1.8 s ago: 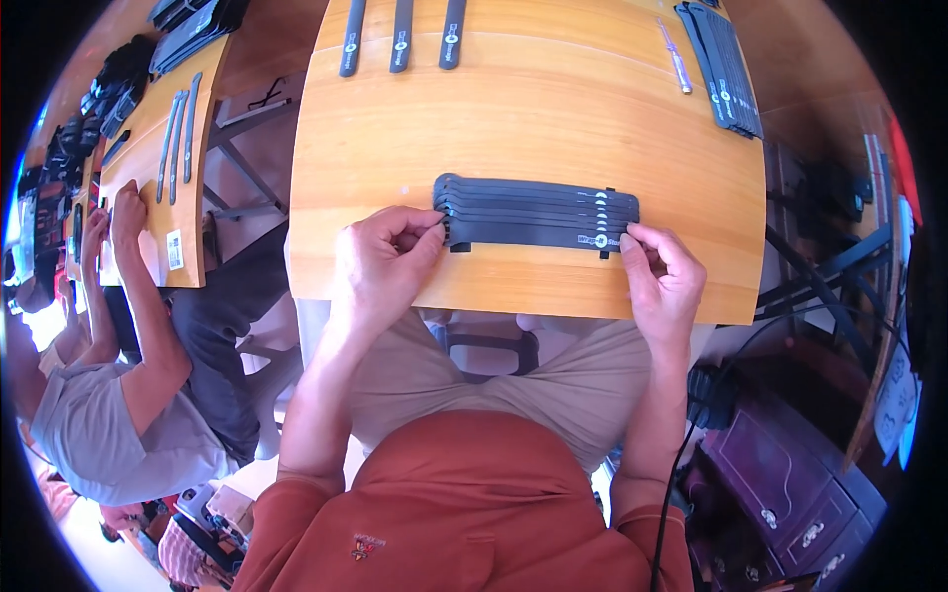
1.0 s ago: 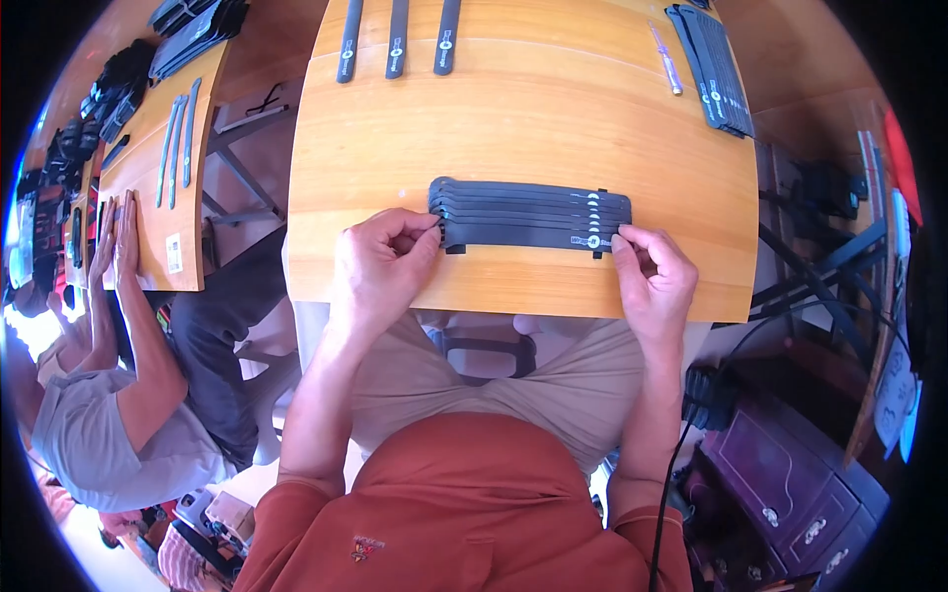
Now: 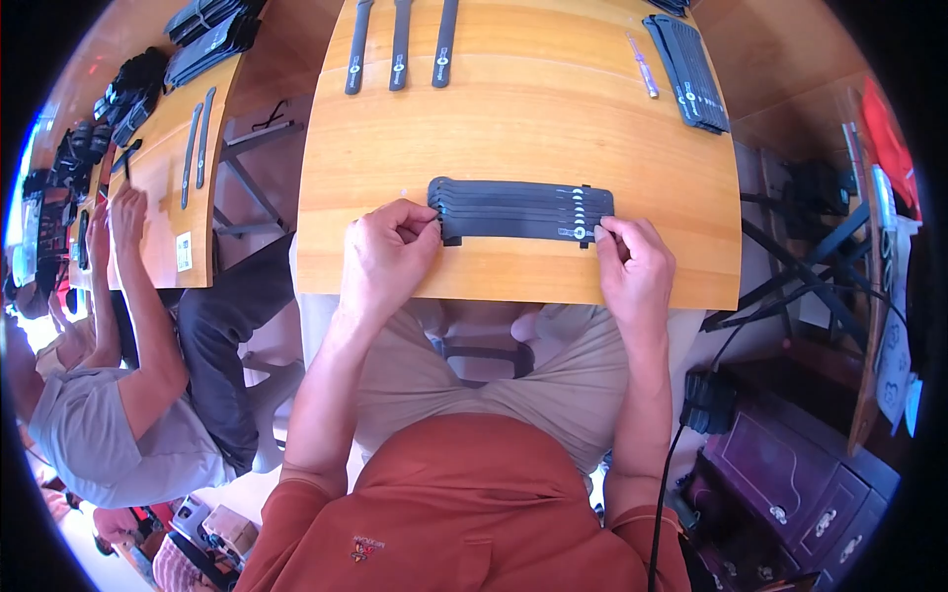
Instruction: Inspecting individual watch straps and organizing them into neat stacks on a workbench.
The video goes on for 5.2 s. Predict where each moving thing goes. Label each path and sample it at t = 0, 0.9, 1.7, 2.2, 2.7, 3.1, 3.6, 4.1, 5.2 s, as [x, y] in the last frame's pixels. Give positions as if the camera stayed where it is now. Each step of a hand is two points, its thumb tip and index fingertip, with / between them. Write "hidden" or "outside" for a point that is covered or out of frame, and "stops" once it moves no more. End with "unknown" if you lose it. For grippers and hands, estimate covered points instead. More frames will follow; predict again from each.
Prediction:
black strap with logo: [446, 38] [446, 38] [426, 28] [512, 61] [567, 107] [604, 182] [482, 341] [513, 280] [514, 232]
left hand: [431, 228]/[428, 221] [483, 290]/[472, 223] [471, 295]/[456, 231] [469, 294]/[453, 231] [464, 281]/[447, 220] [492, 269]/[478, 222] [449, 276]/[458, 277] [432, 247]/[437, 237] [433, 230]/[435, 227]
right hand: [603, 231]/[607, 225] [520, 274]/[537, 223] [444, 87]/[448, 69] [528, 109]/[536, 103] [582, 149]/[590, 134] [572, 233]/[578, 223] [554, 317]/[558, 306] [596, 268]/[591, 263] [611, 241]/[610, 233]

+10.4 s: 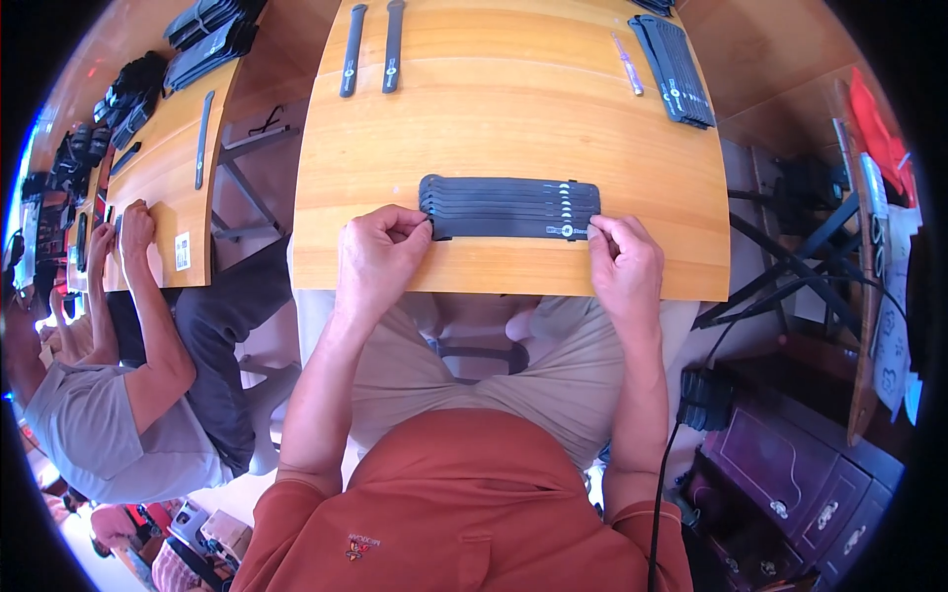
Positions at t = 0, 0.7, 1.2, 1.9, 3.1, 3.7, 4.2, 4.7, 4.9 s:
black strap with logo: [394, 46] [394, 46] [394, 46] [394, 46] [394, 46] [447, 40] [439, 268] [501, 252] [502, 242]
left hand: [423, 227]/[420, 225] [426, 221]/[420, 218] [426, 221]/[420, 220] [406, 223]/[401, 217] [444, 287]/[430, 223] [428, 262]/[416, 220] [388, 207]/[408, 205] [422, 240]/[425, 230] [425, 236]/[426, 229]
right hand: [596, 229]/[597, 221] [597, 227]/[596, 218] [596, 225]/[596, 218] [598, 225]/[596, 215] [453, 149]/[460, 122] [454, 74]/[452, 59] [519, 304]/[519, 287] [581, 261]/[579, 242] [587, 253]/[586, 236]

